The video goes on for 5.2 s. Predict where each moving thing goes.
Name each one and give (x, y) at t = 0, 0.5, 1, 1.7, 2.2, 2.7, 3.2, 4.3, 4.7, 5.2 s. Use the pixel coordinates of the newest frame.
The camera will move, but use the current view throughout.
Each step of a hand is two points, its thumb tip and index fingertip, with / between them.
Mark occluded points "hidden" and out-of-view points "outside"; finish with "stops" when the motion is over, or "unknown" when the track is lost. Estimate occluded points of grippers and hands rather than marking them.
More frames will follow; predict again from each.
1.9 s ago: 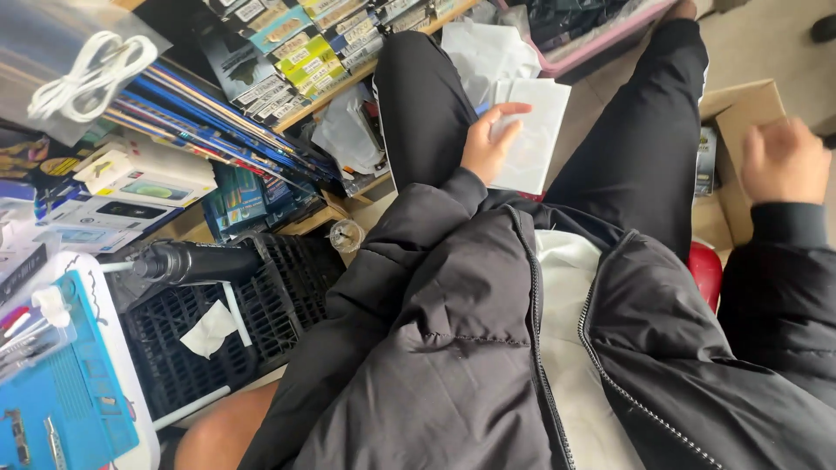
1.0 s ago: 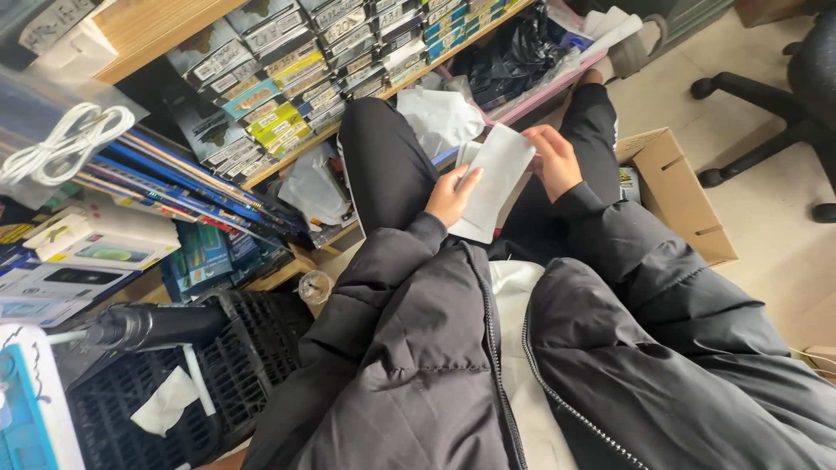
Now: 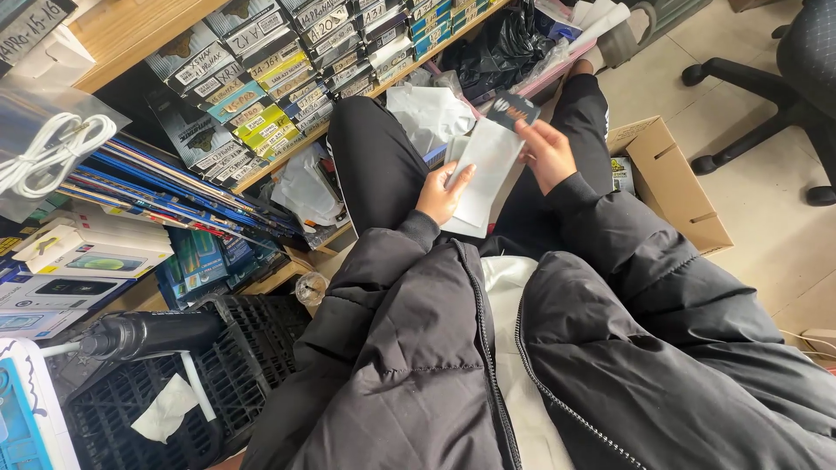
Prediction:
black and red screen protector: (496, 141) (545, 106) (498, 133) (493, 130) (500, 131) (503, 133) (497, 127) (480, 123) (489, 128) (499, 136)
translucent white sleeve: (483, 174) (475, 168) (474, 180) (472, 179) (474, 181) (473, 183) (474, 179) (464, 173) (470, 178) (476, 183)
left hand: (475, 166)/(477, 173) (465, 158)/(469, 169) (467, 162)/(477, 163) (465, 160)/(458, 179) (469, 162)/(474, 169) (466, 164)/(474, 165) (466, 160)/(469, 160) (459, 150)/(466, 158) (461, 160)/(453, 180) (469, 164)/(478, 170)
right hand: (517, 125)/(513, 134) (574, 100)/(566, 114) (524, 119)/(540, 83) (521, 121)/(527, 85) (484, 170)/(471, 145) (478, 188)/(457, 154) (488, 152)/(486, 112) (495, 145)/(484, 127) (483, 169)/(473, 134) (516, 125)/(532, 83)

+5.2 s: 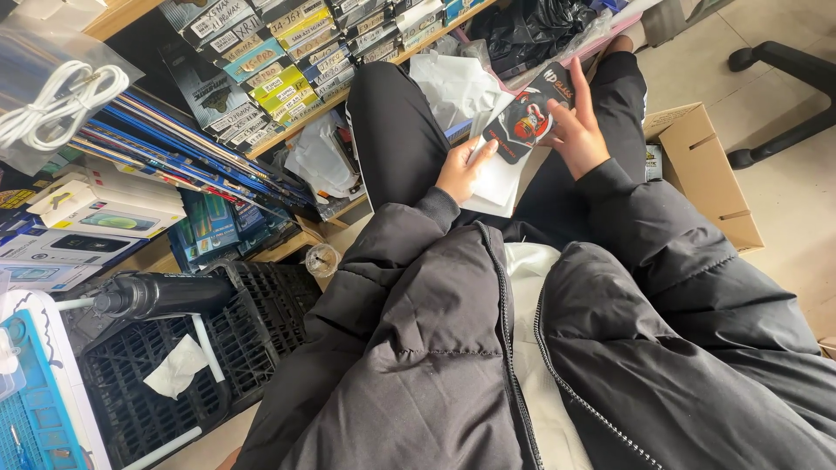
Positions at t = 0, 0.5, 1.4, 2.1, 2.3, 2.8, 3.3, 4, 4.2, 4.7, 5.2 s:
stack of white sleeves: (495, 174) (496, 172) (495, 174) (494, 170) (486, 162) (494, 166) (494, 169) (496, 172) (497, 174) (493, 167) (486, 158)
black and red screen protector: (530, 114) (530, 112) (529, 114) (526, 109) (513, 100) (521, 104) (529, 106) (535, 110) (534, 114) (525, 105) (507, 92)
translucent white sleeve: (500, 163) (501, 163) (500, 164) (498, 160) (490, 153) (498, 156) (499, 160) (502, 163) (502, 165) (498, 158) (490, 149)
left hand: (495, 142)/(504, 150) (498, 138)/(506, 140) (494, 141)/(505, 142) (490, 138)/(497, 150) (485, 130)/(492, 138) (487, 133)/(491, 147) (492, 139)/(495, 151) (493, 145)/(498, 148) (500, 141)/(506, 141) (489, 138)/(495, 140) (476, 131)/(479, 148)
right hand: (551, 103)/(573, 57) (523, 124)/(523, 88) (547, 106)/(567, 63) (548, 108)/(573, 62) (512, 143)/(501, 117) (554, 102)/(554, 71) (513, 145)/(500, 122) (507, 155)/(491, 128) (540, 110)/(549, 71) (513, 139)/(505, 110) (506, 163)/(483, 155)

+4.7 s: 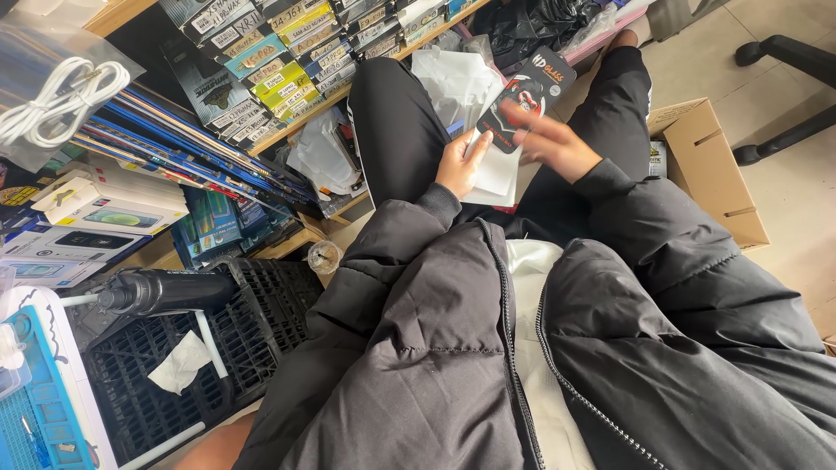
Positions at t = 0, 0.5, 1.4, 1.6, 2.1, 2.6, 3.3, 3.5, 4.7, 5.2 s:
black and red screen protector: (526, 101) (508, 87) (536, 106) (531, 108) (532, 113) (537, 103) (567, 83) (562, 79) (519, 122) hidden
translucent white sleeve: (499, 154) (490, 145) (498, 160) (500, 159) (499, 166) (503, 158) (497, 170) (500, 170) (504, 159) (532, 133)
left hand: (490, 134)/(496, 136) (477, 126)/(480, 144) (497, 136)/(501, 146) (502, 129)/(506, 144) (493, 143)/(494, 148) (510, 135)/(510, 145) (497, 143)/(493, 163) (496, 146)/(496, 163) (499, 141)/(481, 164) (487, 140)/(493, 137)
right hand: (514, 135)/(506, 105) (507, 159)/(484, 151) (505, 157)/(489, 125) (525, 117)/(526, 81) (502, 159)/(485, 134) (538, 102)/(542, 83) (576, 87)/(573, 84) (569, 87)/(570, 83) (539, 108)/(543, 79) (570, 101)/(575, 82)

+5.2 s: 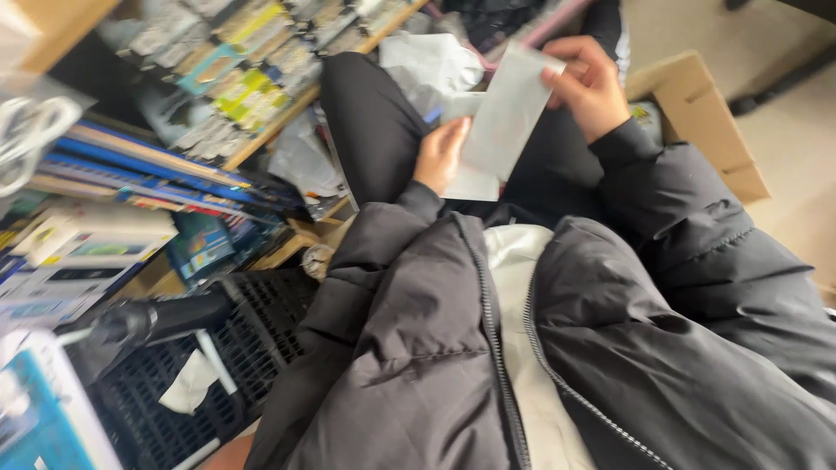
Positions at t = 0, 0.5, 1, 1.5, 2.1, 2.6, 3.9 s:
stack of white sleeves: (469, 150) (470, 158) (471, 156) (477, 154) (484, 150) stops
translucent white sleeve: (511, 112) (723, 148) (645, 206) hidden hidden hidden hidden
left hand: (466, 124)/(472, 120) (468, 146)/(486, 139) (469, 147)/(487, 135) (476, 142)/(489, 131) (491, 135)/(489, 119) (481, 123)/(476, 103) (479, 124)/(486, 124)
right hand: (546, 74)/(549, 53) (760, 164)/(761, 147) (648, 212)/(647, 212) (660, 147)/(663, 146) (510, 100)/(510, 83) (521, 84)/(520, 74) (611, 34)/(595, 42)

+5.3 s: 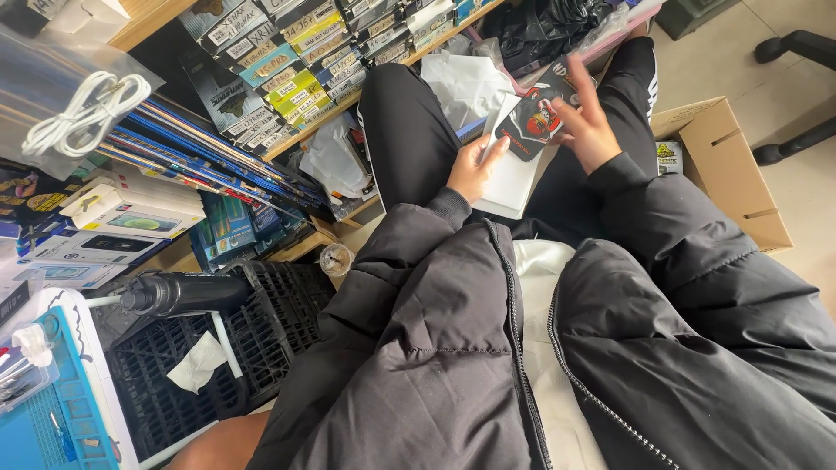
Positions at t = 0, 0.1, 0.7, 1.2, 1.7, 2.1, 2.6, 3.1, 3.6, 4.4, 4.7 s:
stack of white sleeves: (507, 175) (505, 174) (508, 176) (514, 177) (505, 173) (496, 162) (504, 171) (507, 175) (506, 176) (500, 165) (498, 163)
black and red screen protector: (543, 111) (540, 106) (544, 110) (548, 114) (536, 110) (518, 94) (537, 108) (542, 115) (542, 113) (530, 98) (525, 94)
left hand: (512, 141)/(515, 150) (505, 140)/(509, 147) (507, 144)/(512, 148) (508, 142)/(511, 150) (499, 140)/(493, 158) (488, 135)/(493, 139) (500, 143)/(504, 146) (506, 142)/(513, 153) (503, 143)/(510, 150) (493, 133)/(487, 154) (490, 127)/(498, 131)
right hand: (554, 100)/(572, 56) (528, 135)/(523, 96) (537, 120)/(535, 89) (568, 95)/(588, 54) (549, 105)/(548, 68) (514, 163)/(495, 142) (557, 105)/(574, 63) (562, 97)/(578, 55) (526, 132)/(523, 96) (527, 132)/(522, 90) (538, 120)/(527, 103)

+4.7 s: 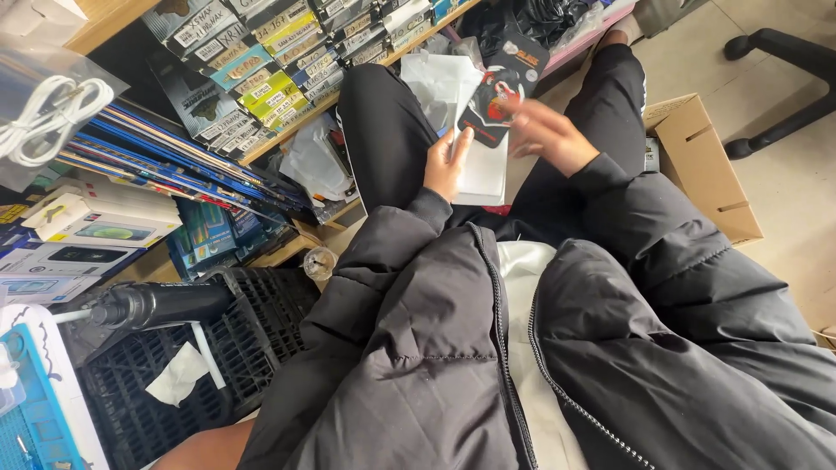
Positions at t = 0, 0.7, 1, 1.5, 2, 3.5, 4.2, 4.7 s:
black and red screen protector: (504, 93) (504, 95) (521, 107) (520, 111) (519, 111) (570, 74) (524, 97) (500, 137)
left hand: (471, 126)/(479, 131) (475, 125)/(481, 128) (483, 138)/(494, 141) (486, 140)/(491, 144) (479, 142)/(481, 143) (491, 143)/(469, 166) (489, 139)/(474, 163) (483, 136)/(474, 160)
right hand: (517, 119)/(506, 102) (525, 106)/(505, 109) (525, 107)/(520, 73) (541, 93)/(557, 55) (511, 123)/(510, 91) (574, 79)/(575, 89) (529, 109)/(533, 105) (529, 109)/(523, 98)

